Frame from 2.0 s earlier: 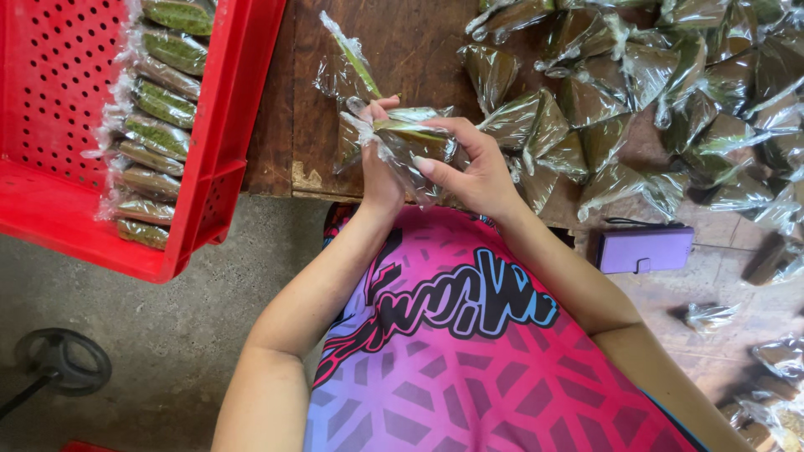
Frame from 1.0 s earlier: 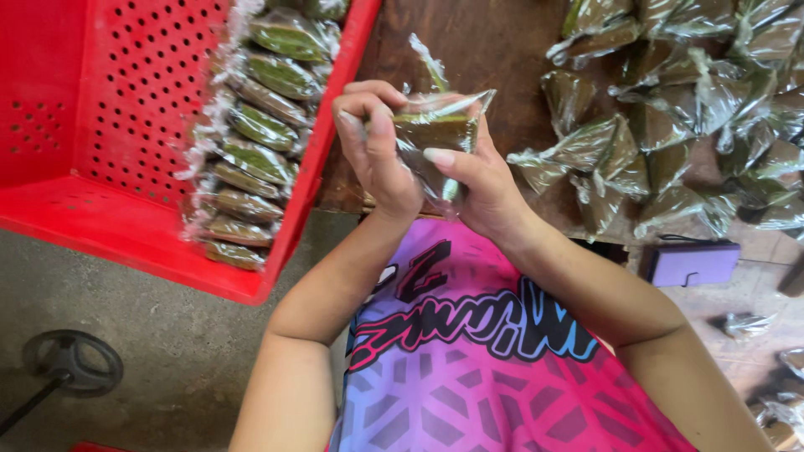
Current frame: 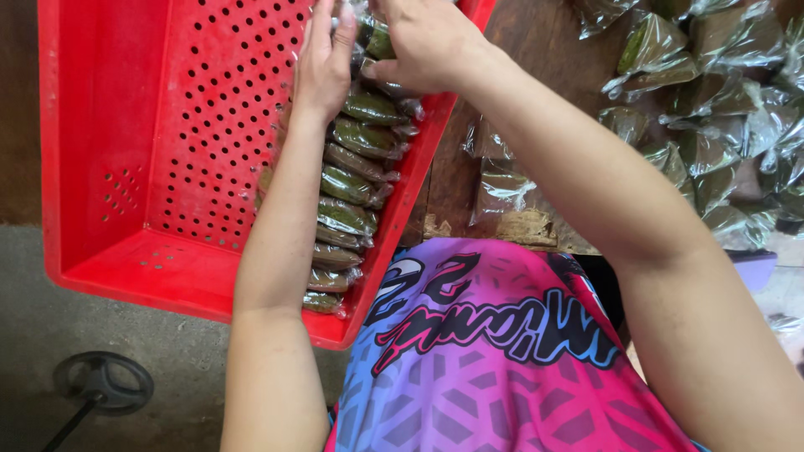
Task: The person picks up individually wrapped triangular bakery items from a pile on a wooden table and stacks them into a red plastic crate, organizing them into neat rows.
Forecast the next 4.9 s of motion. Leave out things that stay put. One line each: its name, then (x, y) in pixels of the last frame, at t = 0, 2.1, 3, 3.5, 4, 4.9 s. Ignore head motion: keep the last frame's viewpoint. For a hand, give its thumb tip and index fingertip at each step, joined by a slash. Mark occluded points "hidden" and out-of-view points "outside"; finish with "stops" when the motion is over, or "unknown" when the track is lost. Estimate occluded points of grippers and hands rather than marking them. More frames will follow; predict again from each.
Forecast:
wrapped brown triangular pastry: hidden hidden (603, 183) (526, 203) (519, 187) (575, 215)
wrapped green triangular pastry: hidden hidden hidden hidden (754, 90) (554, 192)
left hand: (342, 16)/outside (562, 248)/(564, 228) (584, 231)/(588, 181) (512, 173)/(515, 165) (501, 171)/(497, 165) (549, 180)/(559, 173)
right hand: (375, 78)/(382, 14) (714, 96)/(715, 81) (611, 178)/(606, 163) unknown

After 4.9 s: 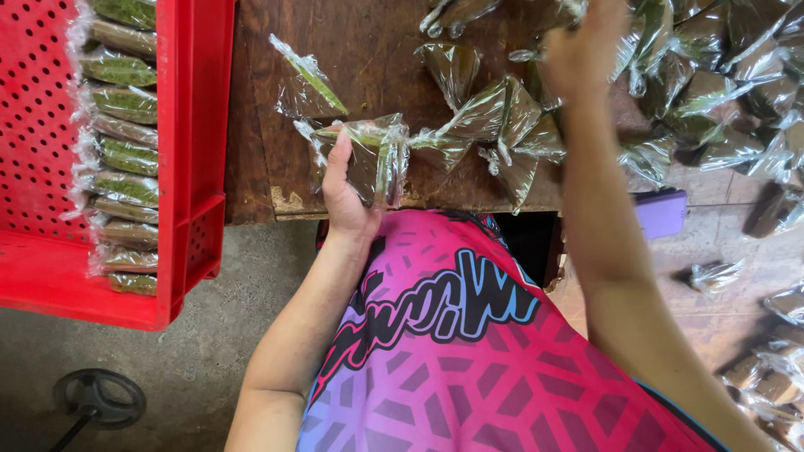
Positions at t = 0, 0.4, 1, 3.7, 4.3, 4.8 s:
wrapped triangular pastry: hidden (619, 42) (520, 86) hidden hidden hidden
left hand: (340, 136)/(361, 125) (338, 132)/(358, 129) (354, 138)/(341, 133) outside (256, 109)/(233, 92) (306, 98)/(293, 81)
right hand: (558, 42)/outside (602, 78)/(638, 50) (548, 68)/(523, 65) (323, 127)/(331, 106) outside outside

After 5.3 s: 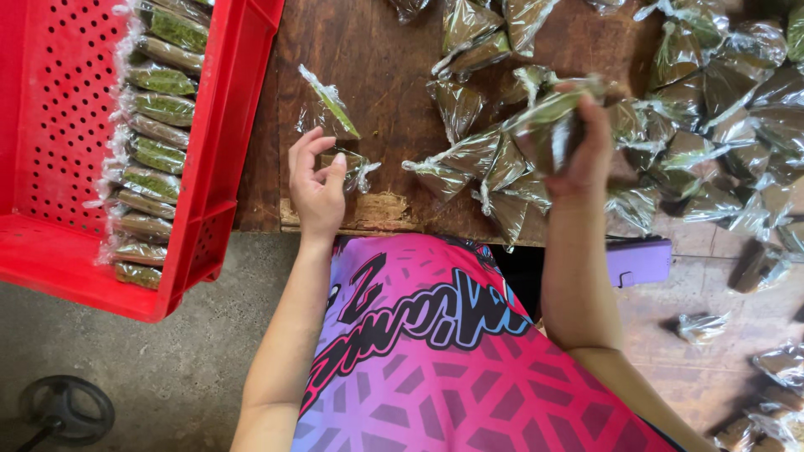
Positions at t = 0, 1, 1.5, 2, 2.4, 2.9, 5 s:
wrapped green triangular pastry: (553, 123) (495, 100) (513, 96) (524, 24) (524, 24) (524, 24) hidden
wrapped triangular pastry: hidden hidden hidden hidden outside (588, 4) hidden
left hand: (340, 156)/(333, 140) (336, 161)/(332, 146) (340, 161)/(335, 147) (328, 179)/(318, 166) (326, 205)/(316, 196) (249, 214)/(238, 206) unknown
right hand: (590, 94)/(572, 78) (524, 99)/(508, 91) (541, 99)/(528, 91) (716, 3)/outside outside (575, 30)/(601, 5) outside

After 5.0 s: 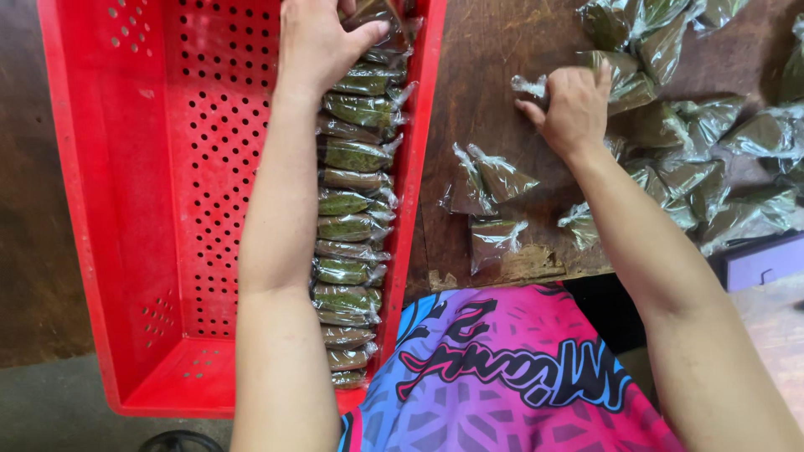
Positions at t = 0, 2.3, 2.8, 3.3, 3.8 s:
wrapped green-edged triangular pastry: (553, 90) (535, 117) (406, 10) (417, 17) (409, 19)
right hand: (522, 103)/(552, 84) (524, 138)/(583, 113) (414, 60)/(420, 16) (420, 90)/(402, 57) (422, 78)/(409, 73)

